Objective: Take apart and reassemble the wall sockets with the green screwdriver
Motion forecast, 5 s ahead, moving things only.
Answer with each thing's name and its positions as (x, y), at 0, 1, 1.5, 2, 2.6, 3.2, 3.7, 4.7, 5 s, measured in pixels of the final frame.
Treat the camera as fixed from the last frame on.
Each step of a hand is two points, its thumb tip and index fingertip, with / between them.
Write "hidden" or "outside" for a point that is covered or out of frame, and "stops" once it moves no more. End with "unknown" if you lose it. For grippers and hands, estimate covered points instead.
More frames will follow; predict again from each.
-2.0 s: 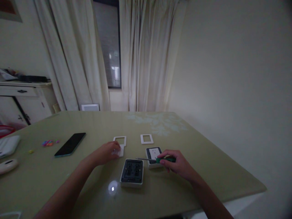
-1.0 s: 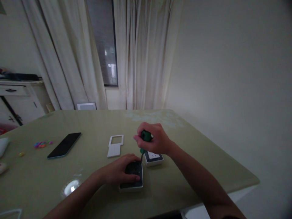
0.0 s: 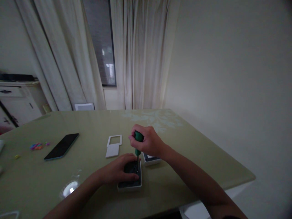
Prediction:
left hand: (138, 179)/(140, 163) (138, 174)/(140, 158) (138, 174)/(140, 158) (138, 174)/(140, 158) (137, 173)/(139, 158) (141, 159)/(139, 159) (140, 160)/(141, 155) (142, 160)/(141, 161) (142, 159)/(139, 156)
right hand: (130, 139)/(133, 140) (134, 139)/(137, 137) (135, 141)/(135, 139) (136, 140)/(137, 137) (138, 140)/(130, 137) (130, 145)/(126, 133) stops

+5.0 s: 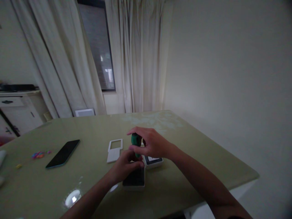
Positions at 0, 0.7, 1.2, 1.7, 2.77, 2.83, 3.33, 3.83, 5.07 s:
green screwdriver: (137, 149) (126, 150) (125, 153) (125, 153) (124, 154) (124, 155) (126, 157) (127, 157) (124, 155)
left hand: (143, 162)/(140, 159) (128, 167)/(129, 168) (129, 166)/(129, 168) (129, 166)/(128, 169) (130, 166)/(132, 166) (131, 166)/(134, 166) (131, 167)/(133, 170) (132, 166)/(136, 168) (131, 165)/(133, 167)
right hand: (131, 148)/(127, 136) (119, 148)/(117, 135) (118, 151)/(115, 139) (118, 150)/(116, 139) (115, 157)/(116, 150) (116, 154)/(118, 148) (120, 156)/(118, 154) (119, 152)/(119, 149) (117, 159)/(107, 146)

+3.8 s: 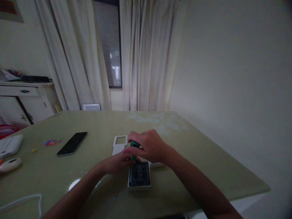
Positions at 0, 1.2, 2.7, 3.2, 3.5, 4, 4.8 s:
left hand: (136, 163)/(140, 165) (135, 161)/(137, 164) (135, 170)/(135, 164) (135, 166)/(138, 161) (137, 169)/(134, 164) (137, 166)/(136, 161) (137, 164)/(135, 159)
right hand: (127, 147)/(127, 144) (125, 153)/(117, 141) (126, 151)/(120, 138) (127, 150)/(121, 137) (126, 150)/(121, 137) (126, 149)/(121, 138) (126, 149)/(121, 134)

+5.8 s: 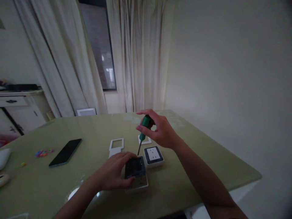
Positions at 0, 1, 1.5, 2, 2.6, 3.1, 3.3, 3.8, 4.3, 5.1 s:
green screwdriver: (143, 134) hidden hidden (133, 137) (146, 123) (145, 124) (146, 123) (146, 123) (146, 124) (144, 128)
black switch module: (135, 167) (120, 144) (119, 147) (125, 137) (137, 121) (136, 122) (136, 120) (136, 121) (136, 122) (133, 127)
left hand: (132, 178)/(137, 160) (117, 142)/(122, 140) (116, 140)/(122, 141) (113, 137)/(119, 141) (124, 147)/(126, 147) (128, 147)/(127, 145) (132, 149)/(131, 147) (121, 141)/(121, 138) unknown
right hand: (137, 128)/(136, 114) (120, 156)/(121, 133) (120, 158)/(119, 138) (123, 148)/(126, 132) (134, 129)/(137, 118) (133, 130)/(136, 118) (133, 130)/(137, 118) (134, 130)/(137, 118) (133, 131)/(136, 118) (132, 137)/(134, 123)

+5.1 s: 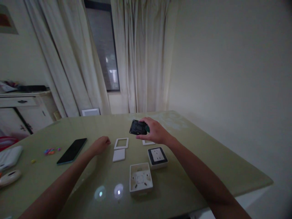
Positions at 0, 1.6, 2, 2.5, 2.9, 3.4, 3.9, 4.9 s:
green screwdriver: (148, 129) (164, 141) (167, 143) (164, 152) (167, 152) (156, 164) (147, 141) (138, 151)
black switch module: (138, 128) (100, 140) (104, 145) stops
white mounting box: (141, 179) (141, 179) (141, 179) (141, 178) (126, 176) (98, 160) (96, 161) (96, 161)
white wall socket with dark rim: (157, 157) (157, 157) (157, 157) (158, 156) (162, 157) (150, 169) (147, 173) (145, 172)
left hand: (113, 141)/(111, 141) (105, 141)/(101, 138) (107, 150)/(105, 147) (136, 189)/(145, 165) (120, 190)/(134, 162) (93, 167)/(102, 151) (148, 189)/(151, 161) (144, 190)/(150, 162)
right hand: (136, 137)/(138, 123) (156, 144)/(154, 137) (158, 148)/(157, 140) (161, 169)/(153, 151) (166, 169)/(157, 153) (155, 188)/(145, 164) (137, 122)/(144, 133) (126, 135)/(135, 143)

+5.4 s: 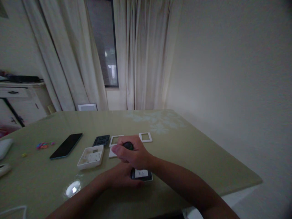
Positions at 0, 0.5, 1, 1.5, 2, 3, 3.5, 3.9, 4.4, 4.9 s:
green screwdriver: (130, 150) (132, 149) (137, 150) (134, 148) (133, 152) (133, 152) (132, 149) (136, 147) (136, 146) (135, 148)
left hand: (141, 184)/(145, 173) (140, 184)/(144, 172) (140, 188)/(146, 163) (139, 187)/(145, 159) (140, 187)/(146, 159) (138, 189)/(146, 158) (138, 187)/(145, 160) (136, 189)/(141, 161) stops
right hand: (111, 150)/(123, 156) (113, 147)/(123, 153) (130, 141)/(138, 150) (126, 133)/(132, 138) (122, 142)/(129, 141) (128, 141)/(128, 145) (125, 148)/(129, 141) (134, 139)/(134, 137) (135, 139)/(135, 137) (129, 140)/(133, 139)

